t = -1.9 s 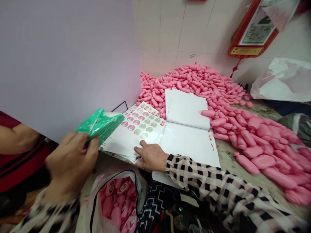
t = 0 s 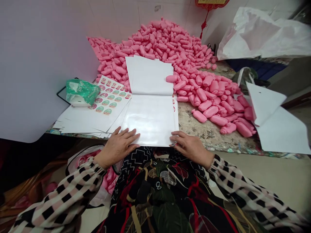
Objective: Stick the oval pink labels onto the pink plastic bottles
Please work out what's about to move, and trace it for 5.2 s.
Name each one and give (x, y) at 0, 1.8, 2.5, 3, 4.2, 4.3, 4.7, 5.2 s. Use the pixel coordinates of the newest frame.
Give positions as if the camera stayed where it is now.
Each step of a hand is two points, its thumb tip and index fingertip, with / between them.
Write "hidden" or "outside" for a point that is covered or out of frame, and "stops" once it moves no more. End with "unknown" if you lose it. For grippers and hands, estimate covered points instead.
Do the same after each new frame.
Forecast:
blank white backing sheet: (150, 120) (151, 67) (150, 74) stops
pink plastic bottle: (172, 78) hidden (175, 81) (176, 74) (162, 105) (165, 107) stops
left hand: (138, 146)/(140, 136) (152, 92)/(156, 85) (155, 89)/(154, 83) (158, 88)/(156, 82) (166, 109)/(163, 108) (167, 111)/(164, 110) (168, 113)/(165, 111) (168, 114)/(166, 110)

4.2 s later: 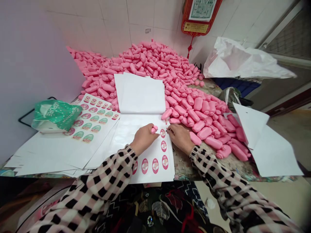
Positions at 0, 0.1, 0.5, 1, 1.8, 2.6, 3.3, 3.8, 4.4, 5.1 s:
pink plastic bottle: (154, 130) (158, 132) (158, 132) (158, 133) (159, 134) (158, 132) (153, 150) (153, 152) (157, 168) (76, 232)
oval pink label: (163, 133) (163, 133) (163, 133) (163, 133) (162, 134) (168, 130) (155, 152) (155, 153) (158, 168) hidden
left hand: (159, 135)/(155, 133) (160, 136)/(157, 134) (161, 138)/(157, 134) (162, 138)/(159, 132) (163, 139)/(161, 130) (164, 139)/(160, 127) (145, 131)/(161, 135) (146, 133)/(162, 137) (168, 183)/(165, 155) outside/(85, 224)
right hand: (169, 130)/(168, 131) (168, 129)/(168, 130) (168, 130)/(168, 131) (168, 129)/(168, 131) (166, 131)/(169, 132) (172, 128)/(174, 131) (161, 148)/(165, 151) (159, 150)/(163, 152) (156, 161)/(159, 153) (190, 138)/(193, 137)

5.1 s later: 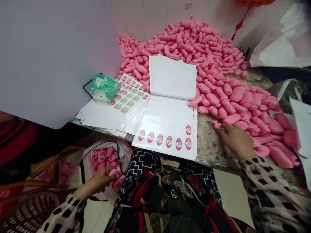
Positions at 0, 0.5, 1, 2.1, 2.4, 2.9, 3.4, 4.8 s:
pink plastic bottle: (220, 127) (216, 127) (174, 150) (184, 130) (184, 129) (185, 129) (184, 127) (180, 136)
oval pink label: (189, 130) (189, 130) (189, 130) (189, 130) (189, 130) (189, 129) (205, 126) (180, 136)
left hand: (119, 175)/(117, 170) (126, 165)/(128, 159) (183, 138)/(185, 140) (187, 135)/(187, 124) (188, 137)/(188, 123) (190, 138)/(188, 123) (189, 136)/(186, 116) (175, 117)/(190, 127)
right hand: (218, 127)/(221, 128) (210, 130)/(213, 124) (196, 137)/(191, 135) (193, 128)/(195, 130) (193, 126)/(195, 130) (193, 127)/(194, 129) (216, 125)/(215, 128) (188, 134)/(188, 137)

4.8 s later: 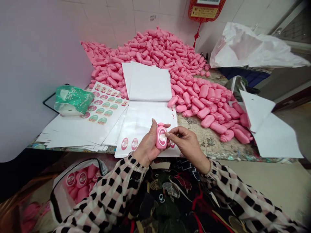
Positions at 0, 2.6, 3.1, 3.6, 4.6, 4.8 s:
pink plastic bottle: (208, 121) (203, 120) (157, 154) (166, 142) stops
right hand: (167, 133)/(169, 136) (195, 124)/(202, 115) (183, 138)/(180, 138) (178, 137)/(178, 138) (175, 139)/(178, 141) (175, 139)/(178, 142)

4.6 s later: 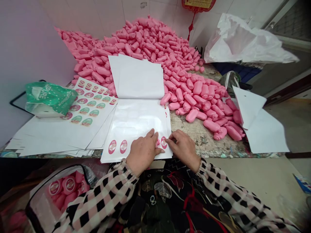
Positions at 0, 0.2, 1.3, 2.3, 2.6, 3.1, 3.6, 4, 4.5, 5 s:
pink plastic bottle: (157, 142) (157, 143) (151, 146) (152, 147) (155, 151) hidden hidden hidden hidden hidden
pink plastic bottle: (192, 116) (192, 116) (192, 116) (192, 116) (192, 116) (192, 116) (184, 119) (139, 171) (145, 154) (145, 152)
oval pink label: (164, 142) (164, 143) (154, 148) (153, 150) (156, 152) hidden hidden hidden hidden hidden
left hand: (162, 151)/(158, 134) (161, 150)/(158, 134) (142, 129)/(156, 134) (156, 140)/(160, 137) (166, 155)/(162, 141) unknown
right hand: (167, 140)/(170, 142) (167, 140)/(170, 143) (159, 144)/(163, 147) (158, 145)/(162, 148) (161, 145)/(166, 142) (184, 119)/(186, 119) (185, 117)/(193, 113) (152, 160)/(151, 154) (162, 142)/(163, 143) (162, 143)/(162, 144)

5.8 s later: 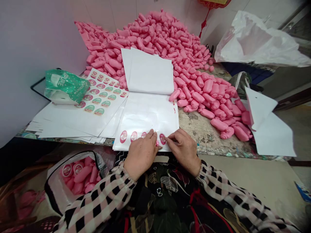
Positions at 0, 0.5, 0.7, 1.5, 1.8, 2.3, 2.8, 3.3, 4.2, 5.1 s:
pink plastic bottle: (156, 143) (145, 140) (150, 142) (151, 146) (157, 150) (110, 162) hidden hidden hidden hidden
pink plastic bottle: hidden hidden hidden hidden hidden hidden (196, 105) (147, 153) (145, 138) (146, 139)
oval pink label: (163, 138) (161, 138) (153, 144) (153, 147) (158, 152) (108, 161) hidden hidden hidden hidden
left hand: (158, 145)/(158, 134) (140, 122)/(156, 126) (141, 123)/(159, 127) (163, 150)/(160, 132) (169, 159)/(164, 135) (126, 160)/(126, 147) unknown
right hand: (168, 138)/(169, 142) (167, 135)/(171, 138) (159, 141)/(162, 143) (163, 140)/(165, 141) (155, 144)/(158, 136) (179, 116)/(180, 113) (193, 107)/(196, 105) (161, 139)/(160, 139) (160, 134)/(161, 135) (160, 136)/(161, 138)

